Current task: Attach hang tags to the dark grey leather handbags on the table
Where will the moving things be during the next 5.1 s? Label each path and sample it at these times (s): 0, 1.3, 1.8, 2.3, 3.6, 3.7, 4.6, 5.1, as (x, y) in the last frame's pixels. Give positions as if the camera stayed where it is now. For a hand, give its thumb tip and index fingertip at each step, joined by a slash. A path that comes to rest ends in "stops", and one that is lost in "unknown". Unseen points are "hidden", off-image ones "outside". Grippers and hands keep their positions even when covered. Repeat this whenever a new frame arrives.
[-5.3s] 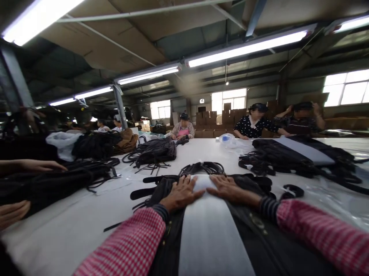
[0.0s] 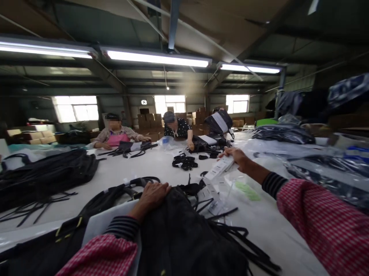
bunch of white hang tags: (219, 169) (248, 203) (215, 210) stops
right hand: (224, 147)/(230, 154) (296, 226)/(279, 198) (318, 205)/(319, 215) (235, 171)/(239, 176) (182, 169)/(184, 167) (180, 166)/(183, 165) (187, 170)/(181, 162) (177, 185)/(178, 189)

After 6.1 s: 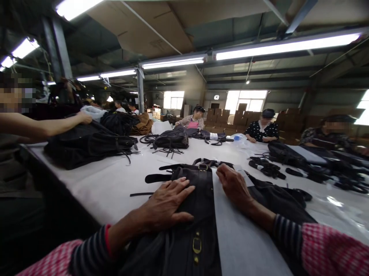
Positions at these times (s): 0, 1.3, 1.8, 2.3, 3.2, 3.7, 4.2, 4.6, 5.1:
single white hang tag: (245, 179) (242, 179) (235, 173) (234, 173) (226, 185) (219, 191) (218, 189) (208, 179) (207, 177)
left hand: (194, 214)/(197, 187) (200, 164)/(200, 169) (200, 168)/(203, 166) (199, 169)/(204, 166) (203, 160)/(202, 161) (206, 163)/(204, 164) (204, 166)/(206, 161) (205, 167)/(206, 165) (206, 165)/(207, 164)
right hand: (219, 168)/(218, 172) (215, 172)/(214, 176) (205, 167)/(203, 168) (204, 166)/(204, 169) (205, 175)/(208, 173) (209, 178)/(207, 175) (210, 172)/(209, 177) (207, 164)/(208, 166) (205, 162)/(207, 164)

